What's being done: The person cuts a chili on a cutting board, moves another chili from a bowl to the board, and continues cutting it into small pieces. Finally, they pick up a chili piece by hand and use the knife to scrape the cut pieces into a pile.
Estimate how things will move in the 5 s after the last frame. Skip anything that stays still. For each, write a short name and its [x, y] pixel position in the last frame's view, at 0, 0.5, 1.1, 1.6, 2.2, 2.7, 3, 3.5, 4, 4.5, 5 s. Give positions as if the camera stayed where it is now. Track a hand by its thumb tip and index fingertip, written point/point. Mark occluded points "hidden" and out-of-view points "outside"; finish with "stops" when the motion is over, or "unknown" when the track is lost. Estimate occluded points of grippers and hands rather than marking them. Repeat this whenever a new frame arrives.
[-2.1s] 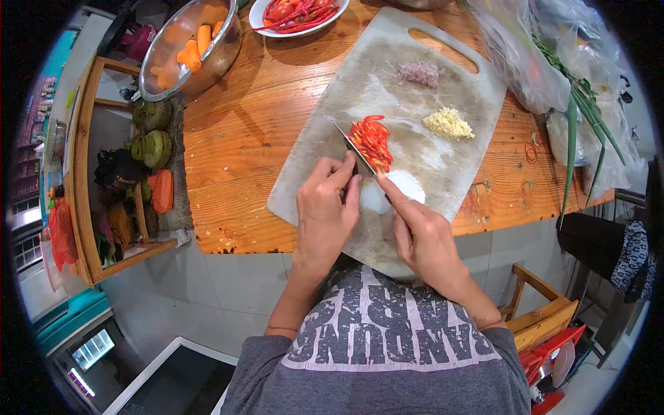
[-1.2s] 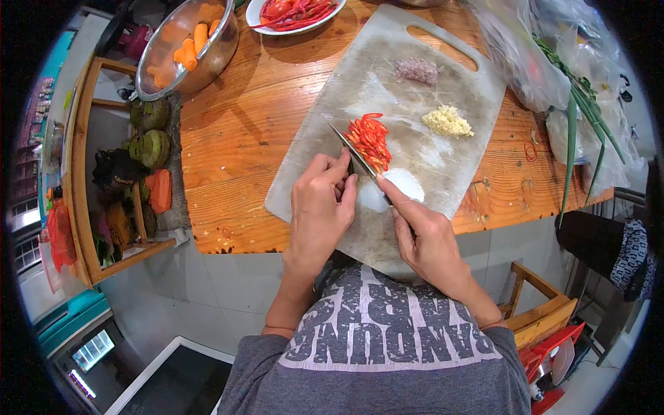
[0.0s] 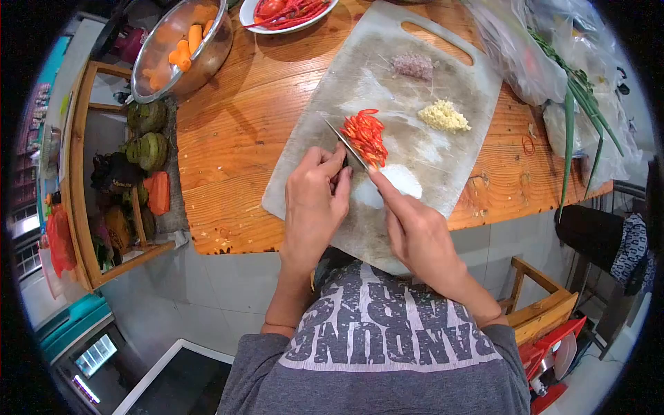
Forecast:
black-handled kitchen knife: [361, 162] [372, 175] [354, 154] [374, 178] [370, 170] [363, 157] [363, 158] [349, 145] [373, 170] [363, 163] [362, 164]
right hand: [386, 216]/[374, 168] [399, 225]/[390, 177] [383, 208]/[368, 163] [400, 225]/[391, 181] [394, 220]/[385, 172] [394, 208]/[378, 164] [388, 210]/[377, 164] [371, 198]/[358, 151] [398, 220]/[389, 173] [393, 213]/[378, 167] [383, 216]/[375, 170]

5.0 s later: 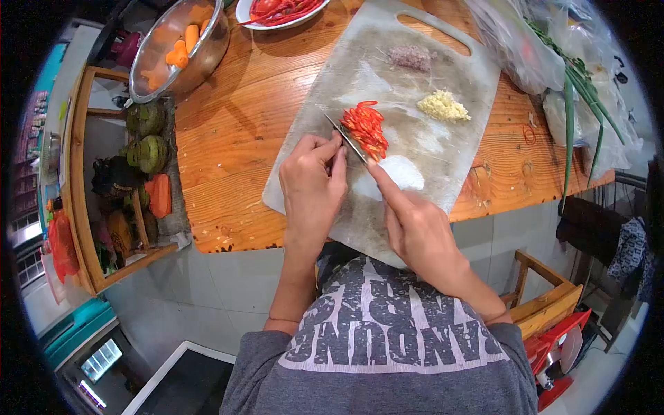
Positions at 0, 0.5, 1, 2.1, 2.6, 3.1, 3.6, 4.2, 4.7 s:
black-handled kitchen knife: [361, 156] [382, 161] [407, 144] [426, 148] [474, 153] [496, 154] [498, 145] [502, 148] [501, 132]
left hand: [342, 151]/[339, 138] [330, 151]/[326, 146] [351, 172]/[384, 136] [337, 136]/[335, 136] [327, 146]/[316, 146] [311, 151]/[312, 130] [302, 145]/[300, 124] [304, 147]/[307, 132] [310, 147]/[313, 132]
right hand: [384, 209]/[374, 161] [412, 210]/[404, 161] [431, 176]/[443, 119] [447, 187]/[452, 164] [468, 197]/[479, 174] [471, 195]/[494, 171] [477, 186]/[494, 166] [482, 186]/[494, 162] [493, 173]/[496, 149]

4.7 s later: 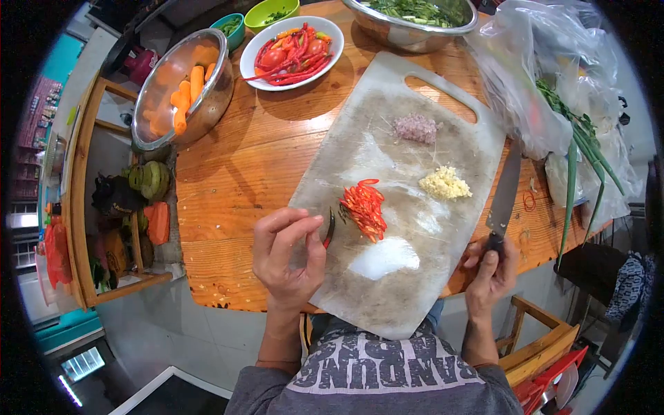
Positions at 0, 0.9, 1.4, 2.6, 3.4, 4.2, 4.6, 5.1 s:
black-handled kitchen knife: [501, 211] [462, 163] [463, 165] [465, 162] [501, 153] [509, 166] [483, 184] [446, 207]
left hand: [310, 230]/[315, 219] [321, 239]/[329, 229] [325, 238]/[332, 225] [327, 236]/[336, 223] [341, 233]/[327, 235] [321, 229]/[323, 212] [311, 213]/[299, 190] [322, 231]/[317, 213]
right hand: [489, 253]/[495, 227] [500, 172]/[488, 153] [502, 172]/[492, 154] [502, 170]/[493, 150] [526, 183]/[527, 158] [512, 199]/[522, 178] [209, 204]/[213, 103] [225, 254]/[243, 196]

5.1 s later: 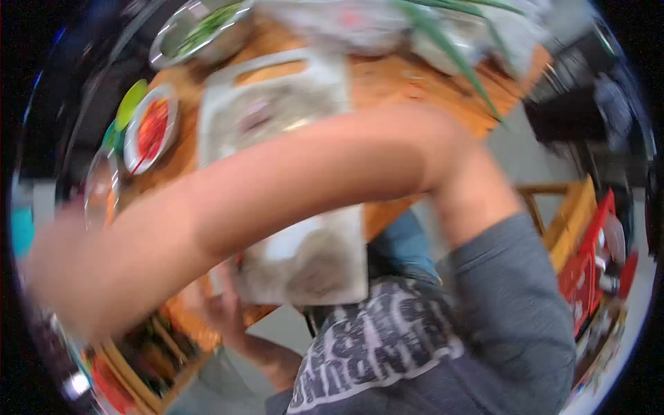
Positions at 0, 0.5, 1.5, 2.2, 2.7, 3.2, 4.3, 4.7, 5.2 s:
black-handled kitchen knife: [297, 175] [279, 222] [266, 231] [266, 229] [268, 229] [268, 226] [248, 219] [273, 230] [262, 225]
dark green and red chili: [233, 242] [235, 236] [240, 234] [241, 230] [243, 232] [245, 231] [240, 227] [238, 226] [246, 226]
left hand: [217, 262]/[202, 250] [242, 248]/[230, 234] [243, 236]/[233, 221] [245, 236]/[234, 220] [246, 238]/[236, 219] [248, 240]/[235, 218] [249, 243]/[234, 219] [240, 234]/[230, 217] [246, 234]/[237, 217]
right hand: [93, 304]/[95, 271] [331, 247]/[288, 214] [318, 262]/[274, 232] [317, 254]/[276, 230] [321, 261]/[274, 230] [323, 251]/[275, 228] [297, 255]/[249, 224] [328, 263]/[278, 233] [313, 252]/[267, 225]

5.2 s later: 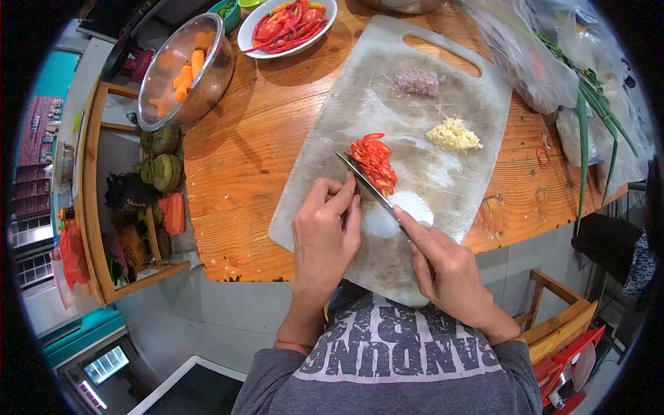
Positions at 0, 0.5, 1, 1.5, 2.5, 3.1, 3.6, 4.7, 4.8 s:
black-handled kitchen knife: [384, 201] [366, 185] [390, 212] [384, 205] [373, 192] [386, 210] [380, 204] stops
dark green and red chili: [355, 189] [354, 188] [353, 186] [353, 186] [353, 186] [348, 182] stops
left hand: [353, 198]/[354, 175] [355, 203]/[354, 176] [355, 190]/[353, 176] [354, 192]/[354, 177] [354, 194]/[353, 175] [346, 186]/[343, 177] [350, 189]/[346, 176] [345, 181]/[341, 172] [347, 186]/[343, 176]
right hand: [415, 253]/[399, 208] [396, 250]/[375, 196] [418, 267]/[407, 219] [412, 259]/[399, 211] [402, 249]/[384, 197] [424, 258]/[401, 216] [411, 257]/[394, 213] stops

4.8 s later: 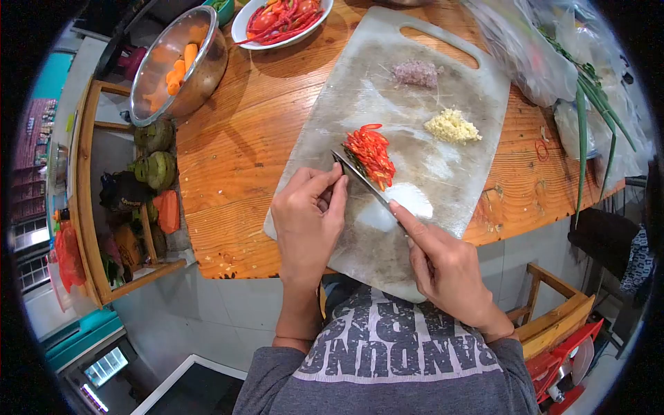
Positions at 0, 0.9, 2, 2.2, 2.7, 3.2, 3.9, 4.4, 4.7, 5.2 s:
black-handled kitchen knife: [380, 196] [354, 170] [377, 191] [372, 189] [378, 197] [386, 196] [348, 170] [378, 200] [403, 204] [410, 190]
dark green and red chili: [341, 172] hidden [346, 171] [345, 171] [341, 165] [342, 170] [342, 174] [327, 169] [345, 169] hidden
left hand: [343, 179]/[339, 168] [352, 182]/[349, 166] [347, 175]/[342, 164] [346, 176]/[343, 164] [339, 169]/[335, 162] [345, 181]/[340, 168] [343, 181]/[341, 167] [330, 178]/[324, 173] [342, 178]/[340, 175] [377, 195]/[380, 175]
right hand: [413, 248]/[395, 201] [387, 233]/[363, 179] [420, 248]/[392, 201] [412, 245]/[384, 197] [413, 252]/[389, 206] [415, 246]/[401, 200] [376, 230]/[358, 175] [417, 251]/[393, 208] [424, 243]/[421, 193] [435, 229]/[443, 177]

